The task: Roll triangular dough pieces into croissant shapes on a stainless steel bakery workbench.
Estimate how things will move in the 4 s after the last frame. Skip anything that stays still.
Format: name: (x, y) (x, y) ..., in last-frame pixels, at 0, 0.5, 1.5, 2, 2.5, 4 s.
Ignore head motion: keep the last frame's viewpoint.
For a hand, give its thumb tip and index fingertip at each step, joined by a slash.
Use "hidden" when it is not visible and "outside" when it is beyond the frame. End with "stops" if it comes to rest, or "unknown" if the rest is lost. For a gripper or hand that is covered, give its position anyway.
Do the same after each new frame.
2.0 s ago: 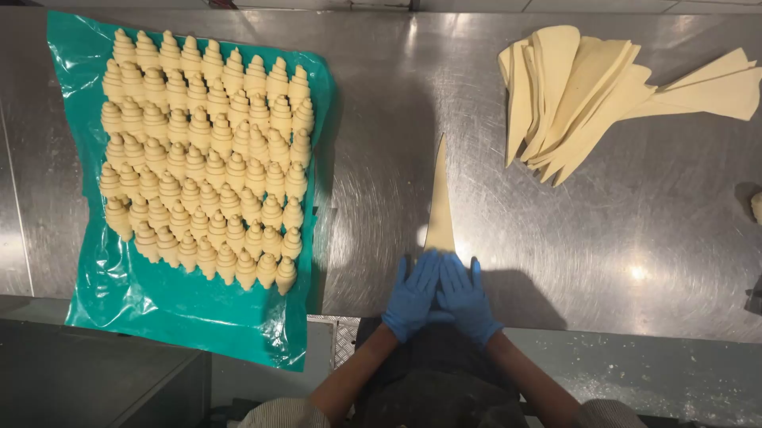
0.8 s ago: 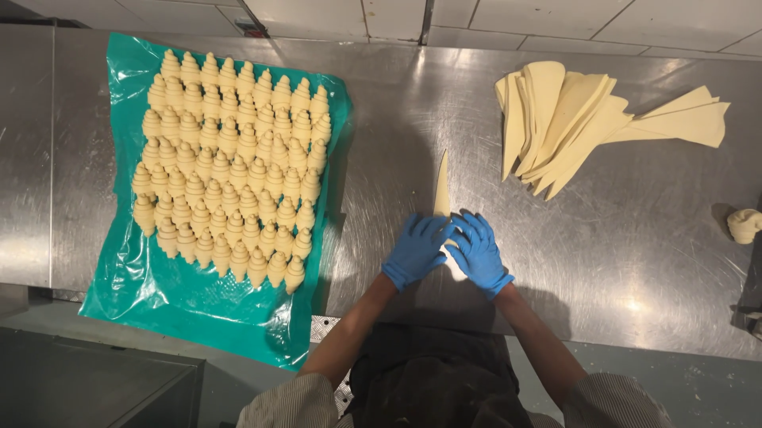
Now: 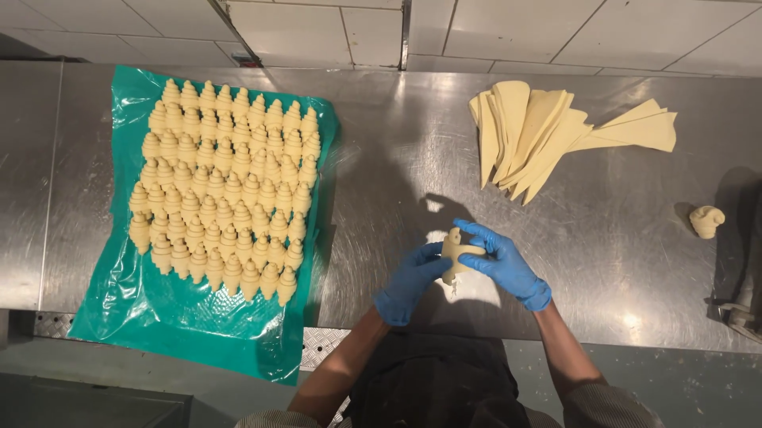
dough triangle rolled into a croissant: (452, 253) (463, 264) (466, 259) (463, 255) (460, 252) (155, 236)
left hand: (445, 261)/(451, 249) (454, 268)/(462, 253) (456, 268)/(468, 249) (454, 262)/(463, 242) (455, 260)/(463, 240) (172, 244)/(153, 230)
right hand: (462, 259)/(458, 222) (475, 270)/(470, 230) (483, 263)/(481, 228) (484, 258)/(481, 225) (478, 256)/(476, 223) (414, 227)/(415, 205)

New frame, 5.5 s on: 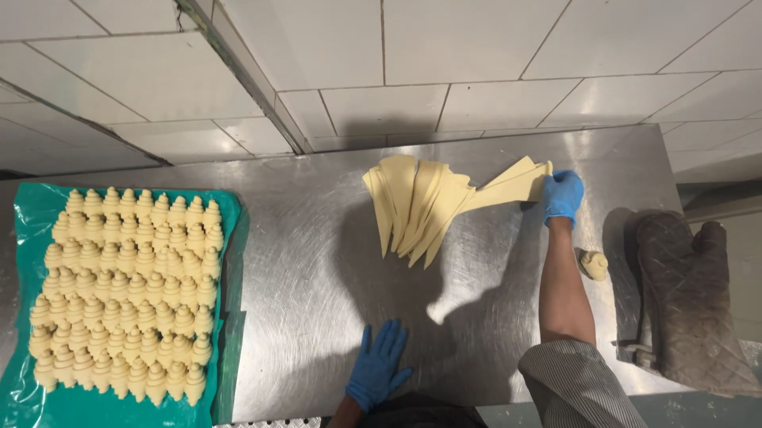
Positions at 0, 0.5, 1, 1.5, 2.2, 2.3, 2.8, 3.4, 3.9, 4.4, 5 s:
dough triangle rolled into a croissant: (522, 187) (481, 230) (402, 381) (387, 362) (369, 350) (370, 346) (370, 330) (367, 327) (365, 342) (370, 343) (363, 327)
left hand: (412, 371)/(402, 328) (423, 342)/(426, 314) (396, 390)/(403, 373) (381, 390)/(389, 380) (404, 419)/(385, 369) (405, 418)/(385, 368) (406, 419)/(386, 368) (405, 416)/(384, 366) (380, 419)/(346, 366) outside/(367, 389) (384, 403)/(362, 359)
right hand: (546, 177)/(553, 179) (503, 232)/(519, 209) (443, 364)/(414, 361) (380, 338)/(374, 332) (368, 320)/(364, 318) (369, 315)/(364, 314) (359, 263)/(352, 266) (348, 236)/(344, 240) (381, 398)/(389, 360) (384, 425)/(387, 390) (354, 413)/(362, 361)

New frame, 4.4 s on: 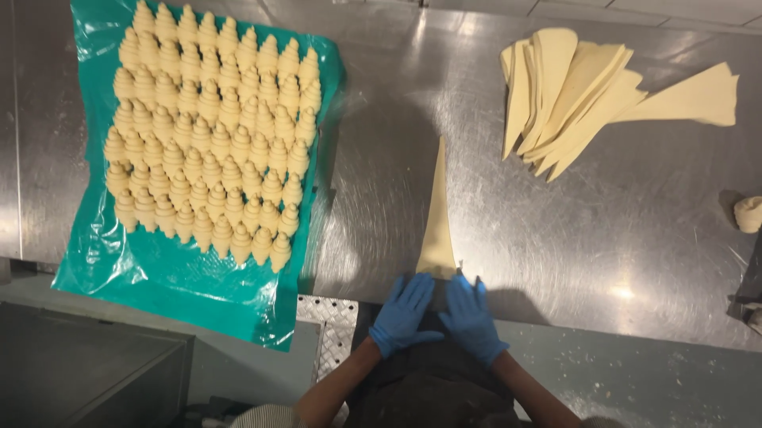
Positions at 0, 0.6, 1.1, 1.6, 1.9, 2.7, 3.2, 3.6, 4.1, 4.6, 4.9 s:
dough triangle rolled into a croissant: (438, 238) (436, 221) (436, 213) (436, 221) (434, 220) (441, 241) (456, 256) (466, 260) (473, 264) stops
left hand: (442, 337)/(429, 280) (441, 295)/(431, 252) (451, 298)/(431, 246) (434, 260)/(435, 239) (431, 256)/(434, 231) (428, 236)/(436, 223) (445, 255)/(451, 233) (460, 262)/(466, 240) (460, 262)/(468, 238) (459, 264)/(475, 240) (459, 266)/(469, 239)
right hand: (439, 313)/(449, 284) (417, 299)/(435, 254) (437, 271)/(435, 245) (440, 259)/(438, 245) (438, 256)/(439, 241) (441, 252)/(435, 210) (473, 267)/(467, 218) (482, 269)/(478, 220) (492, 264)/(491, 218) (496, 257)/(499, 216) (491, 258)/(494, 218)

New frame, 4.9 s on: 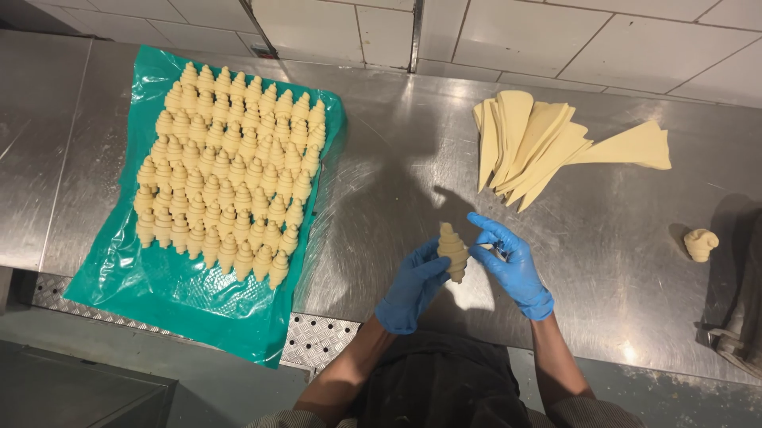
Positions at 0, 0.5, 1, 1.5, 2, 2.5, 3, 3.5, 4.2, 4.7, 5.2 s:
dough triangle rolled into a croissant: (452, 252) (449, 247) (386, 262) (117, 239) (140, 209) (147, 211) (148, 223) stops
dough triangle rolled into a croissant: hidden hidden hidden hidden hidden hidden hidden hidden hidden (518, 151) (531, 143)
left hand: (444, 258)/(453, 239) (439, 253)/(451, 239) (382, 266)/(398, 245) (142, 243)/(130, 232) (163, 217)/(142, 206) (165, 222)/(146, 208) (161, 232)/(126, 224) (413, 280)/(403, 250) (459, 285)/(443, 253) (474, 284)/(462, 252) (514, 231)/(505, 211)
right hand: (472, 253)/(473, 218) (471, 249)/(467, 215) (403, 256)/(393, 207) (379, 246)/(376, 221) (403, 225)/(404, 208) (413, 224)/(413, 208) (533, 226)/(528, 228) (605, 146)/(632, 137) (611, 144)/(626, 144) (519, 124)/(539, 124) (542, 147)/(546, 140)

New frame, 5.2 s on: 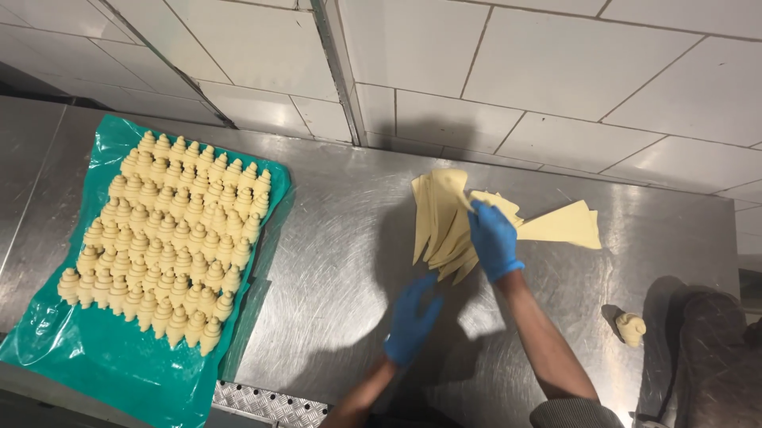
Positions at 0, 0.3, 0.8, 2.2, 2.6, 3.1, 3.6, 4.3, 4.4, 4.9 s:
dough triangle rolled into a croissant: (460, 208) (443, 248) (454, 251) (389, 335) (376, 328) (371, 323) (376, 314) (372, 301) stops
flat dough triangle: (464, 212) (449, 247) (457, 253) (496, 213) stops
left hand: (439, 300)/(432, 277) (438, 260)/(443, 251) (463, 267)/(452, 240) (397, 358)/(386, 330) (374, 361)/(367, 338) (366, 401)/(361, 374) (394, 392)/(377, 342) (396, 394)/(376, 342) (396, 392)/(376, 341) (392, 387)/(377, 335)
right hand: (470, 213)/(474, 206) (452, 279)/(454, 265) (461, 265)/(463, 248) (488, 291)/(482, 291) (386, 299)/(378, 291) (368, 294)/(361, 289) (376, 279)/(371, 276) (370, 224)/(361, 226) (370, 216)/(361, 219) (370, 214)/(367, 206)

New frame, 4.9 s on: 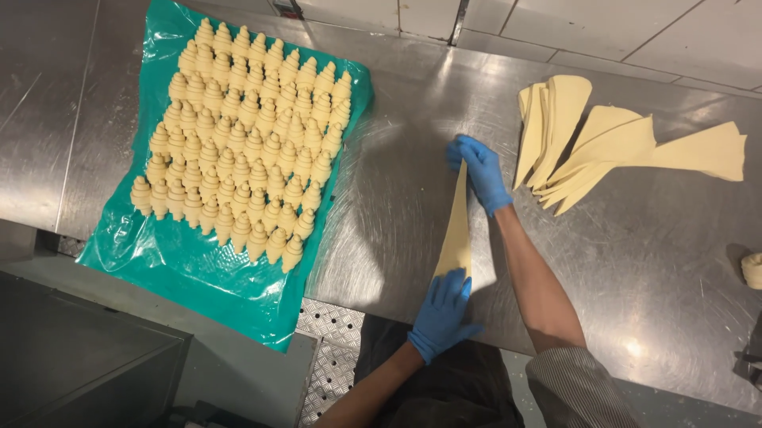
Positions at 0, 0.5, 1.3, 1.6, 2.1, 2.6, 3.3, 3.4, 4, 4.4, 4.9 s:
dough triangle rolled into a croissant: (456, 238) (455, 245) (458, 244) (457, 237) (458, 228) (457, 241) (459, 238) (460, 228) (465, 249) (479, 273) (493, 284)
left hand: (479, 328)/(468, 278) (459, 330)/(431, 276) (460, 339)/(449, 289) (467, 340)/(449, 272) (462, 306)/(454, 257) (448, 274)/(453, 257) (451, 261)/(455, 241) (460, 270)/(466, 238) (453, 249)/(459, 240) (474, 282)/(481, 264) (484, 296)/(497, 274)
right hand: (463, 147)/(456, 137) (458, 306)/(476, 279) (441, 324)/(454, 290) (449, 306)/(458, 276) (449, 292)/(458, 262) (457, 276)/(462, 262) (464, 269)/(466, 252) (465, 265)/(467, 249) (475, 259)/(478, 217) (497, 281)/(494, 237) (509, 294)/(504, 252)

